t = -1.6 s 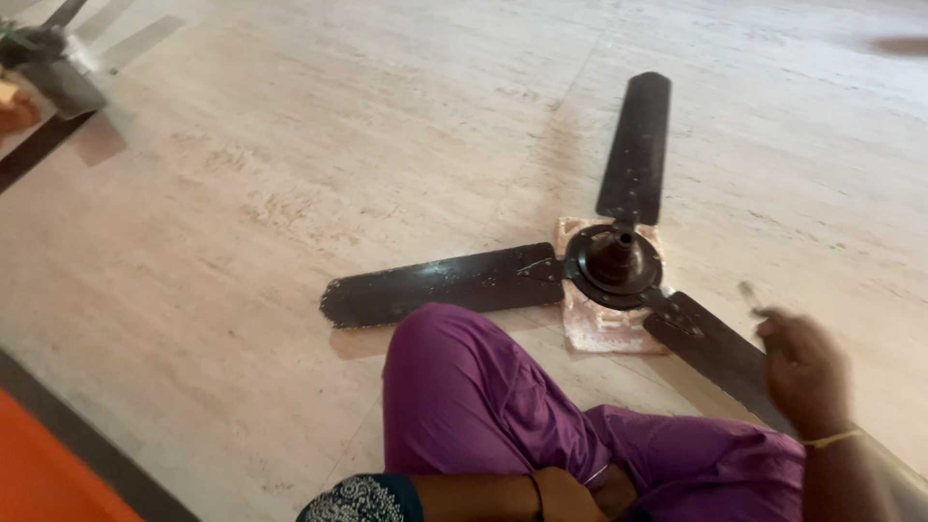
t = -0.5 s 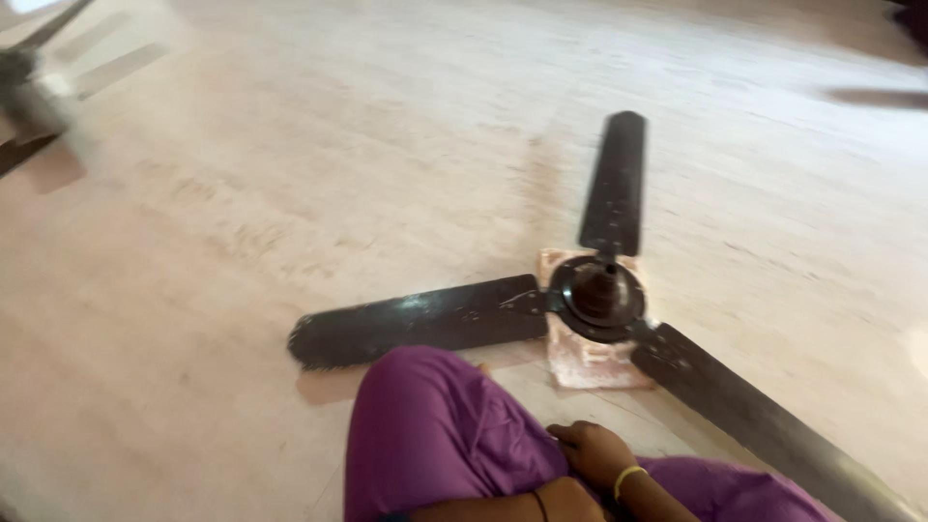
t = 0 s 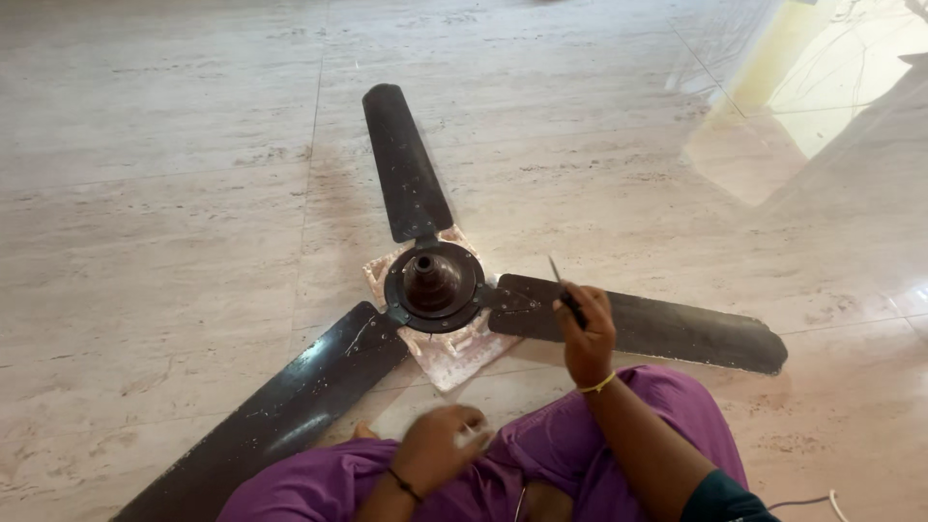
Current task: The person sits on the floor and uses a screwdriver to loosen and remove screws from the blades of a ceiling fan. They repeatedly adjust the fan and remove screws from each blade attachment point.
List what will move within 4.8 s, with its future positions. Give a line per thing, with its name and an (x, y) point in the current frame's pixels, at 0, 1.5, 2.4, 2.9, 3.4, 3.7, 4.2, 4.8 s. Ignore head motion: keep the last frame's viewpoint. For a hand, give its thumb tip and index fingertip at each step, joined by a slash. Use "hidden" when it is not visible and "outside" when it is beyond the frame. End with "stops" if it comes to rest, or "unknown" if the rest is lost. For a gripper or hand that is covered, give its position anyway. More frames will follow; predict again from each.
black-handled screwdriver: (567, 297) (471, 414) (493, 377) (504, 359) (492, 367) (491, 361) (494, 355) (534, 387)
left hand: (490, 435)/(479, 426) (418, 395)/(387, 353) (389, 382)/(346, 330) (378, 395)/(334, 331) (475, 412)/(461, 411) (466, 390)/(457, 394) (467, 373)/(457, 373) (472, 342)/(468, 346)
right hand: (559, 304)/(563, 287) (475, 422)/(478, 412) (504, 389)/(516, 382) (506, 369)/(516, 367) (496, 376)/(499, 368) (491, 369)/(494, 361) (492, 363)/(497, 356) (528, 402)/(533, 404)

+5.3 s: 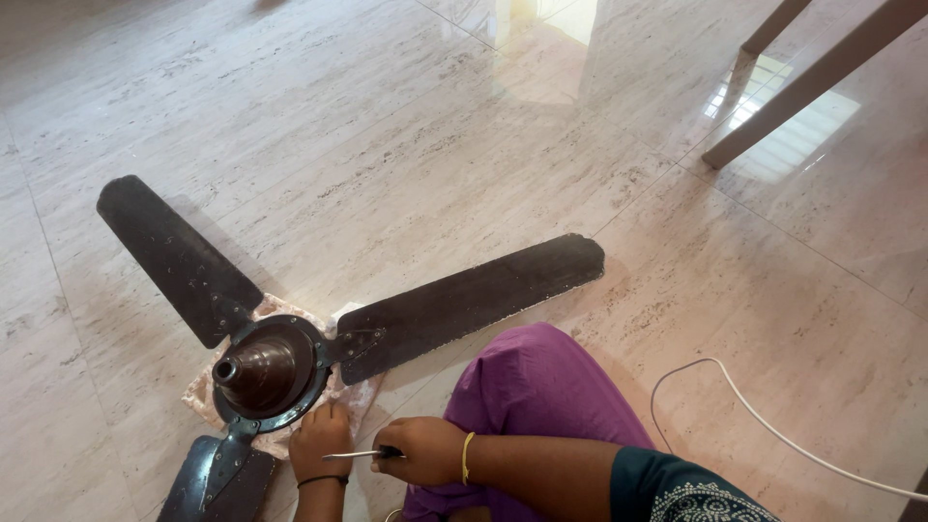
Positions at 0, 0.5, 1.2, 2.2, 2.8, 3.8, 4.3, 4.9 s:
black-handled screwdriver: (373, 452) (372, 441) (370, 408) (343, 494) outside outside (360, 370) (350, 407)
small white foam piece: hidden hidden (316, 415) (289, 481) outside outside (271, 448) (301, 444)
left hand: (337, 418)/(338, 421) (339, 415)/(327, 399) (337, 415)/(323, 401) (297, 483)/(288, 472) outside/(309, 509) outside (269, 442)/(269, 431) (302, 452)/(300, 446)
right hand: (376, 472)/(384, 462) (372, 460)/(379, 449) (365, 421)/(373, 416) (354, 511)/(334, 486) outside outside (364, 372)/(360, 361) (354, 419)/(349, 404)

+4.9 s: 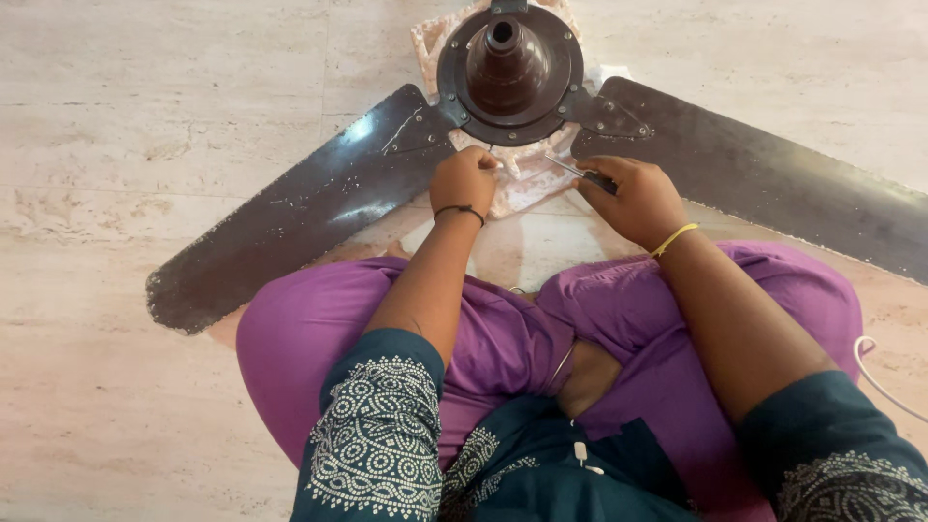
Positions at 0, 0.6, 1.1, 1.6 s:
black-handled screwdriver: (583, 174) (553, 194) (564, 198) (570, 188)
left hand: (492, 173)/(493, 166) (356, 203)/(304, 157) (340, 144)/(313, 150) (325, 127)/(308, 138)
right hand: (579, 189)/(582, 170) (556, 206)/(555, 179) (564, 211)/(573, 196) (571, 197)/(579, 190)

